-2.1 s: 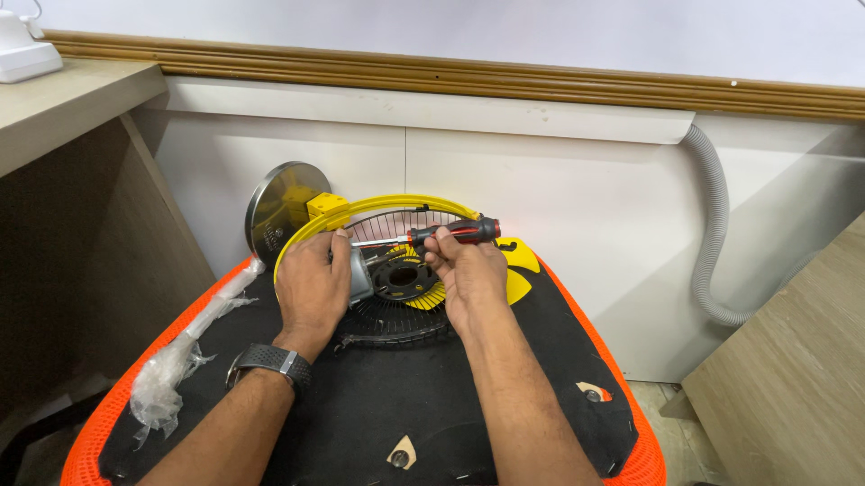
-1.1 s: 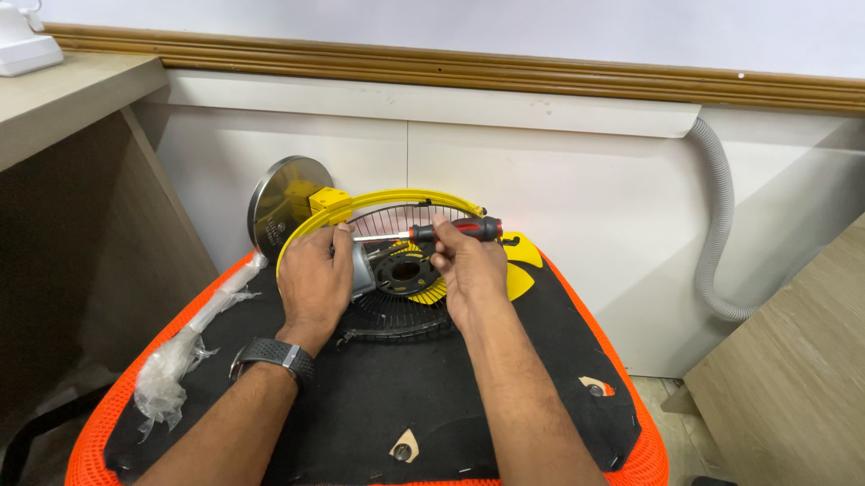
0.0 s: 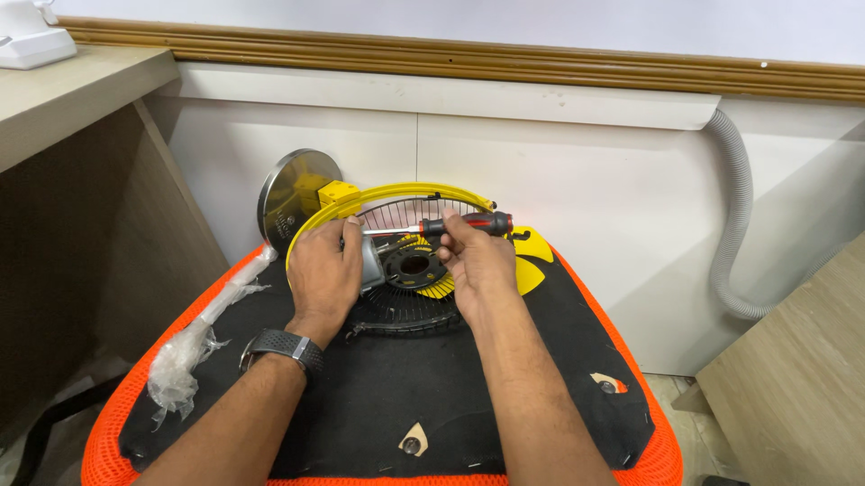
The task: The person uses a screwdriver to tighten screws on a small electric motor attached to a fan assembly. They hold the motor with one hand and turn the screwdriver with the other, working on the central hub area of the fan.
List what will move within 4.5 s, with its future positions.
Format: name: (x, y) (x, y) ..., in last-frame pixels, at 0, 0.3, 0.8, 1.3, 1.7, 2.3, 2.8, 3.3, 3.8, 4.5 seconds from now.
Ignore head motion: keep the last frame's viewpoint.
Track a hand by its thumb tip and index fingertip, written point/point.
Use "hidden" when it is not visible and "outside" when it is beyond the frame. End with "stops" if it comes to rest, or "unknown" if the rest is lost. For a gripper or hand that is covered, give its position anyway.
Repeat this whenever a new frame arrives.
red and black screwdriver: (447, 225) (448, 227) (445, 222) (448, 223) (448, 220) (445, 221) (446, 219) (446, 224) (446, 223) (468, 225)
left hand: (352, 218)/(351, 238) (353, 218)/(350, 242) (352, 217)/(350, 237) (352, 217)/(351, 239) (353, 216)/(350, 240) (351, 217)/(349, 240) (352, 217)/(349, 239) (352, 218)/(351, 242) (351, 218)/(351, 238) (334, 213)/(348, 225)
right hand: (448, 213)/(452, 220) (449, 209)/(455, 222) (448, 217)/(454, 217) (449, 211)/(462, 219) (451, 212)/(462, 216) (450, 218)/(454, 216) (448, 212)/(455, 216) (445, 212)/(454, 218) (452, 220)/(456, 218) (491, 205)/(489, 219)

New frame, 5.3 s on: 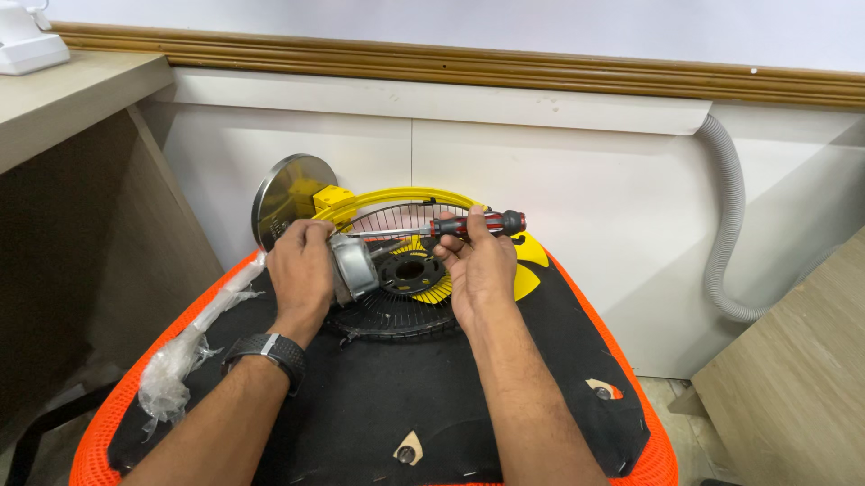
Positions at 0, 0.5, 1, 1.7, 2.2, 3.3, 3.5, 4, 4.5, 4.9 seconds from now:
red and black screwdriver: (453, 227) (466, 231) (471, 226) (457, 222) (447, 217) stops
small silver electric motor: (350, 267) (350, 260) (348, 234) (354, 257) stops
left hand: (317, 225)/(326, 225) (356, 311)/(345, 220) (352, 190)/(332, 211) (343, 220)/(314, 228) (376, 251)/(353, 213) (381, 246)/(342, 217) stops
right hand: (479, 208)/(468, 217) (494, 213)/(483, 217) (507, 216)/(487, 218) (484, 206)/(480, 220) (459, 209)/(457, 208) (447, 211)/(455, 208) (446, 213)/(453, 208) (445, 214)/(453, 208) stops

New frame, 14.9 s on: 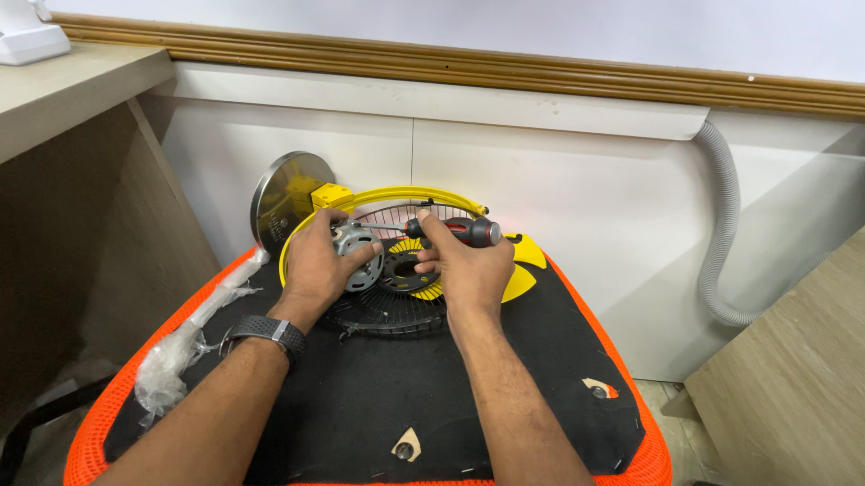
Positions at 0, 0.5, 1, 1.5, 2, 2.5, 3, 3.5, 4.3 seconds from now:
red and black screwdriver: (435, 229) (426, 221) (416, 214) (408, 218) (417, 217) (410, 223) (413, 215) (409, 219) (420, 217)
right hand: (426, 217)/(440, 228) (443, 227)/(452, 207) (417, 206)/(448, 216) (406, 225)/(422, 203) (415, 203)/(450, 222) (411, 234)/(430, 211) (409, 203)/(445, 213) (414, 228)/(428, 203) (414, 215)/(454, 203)

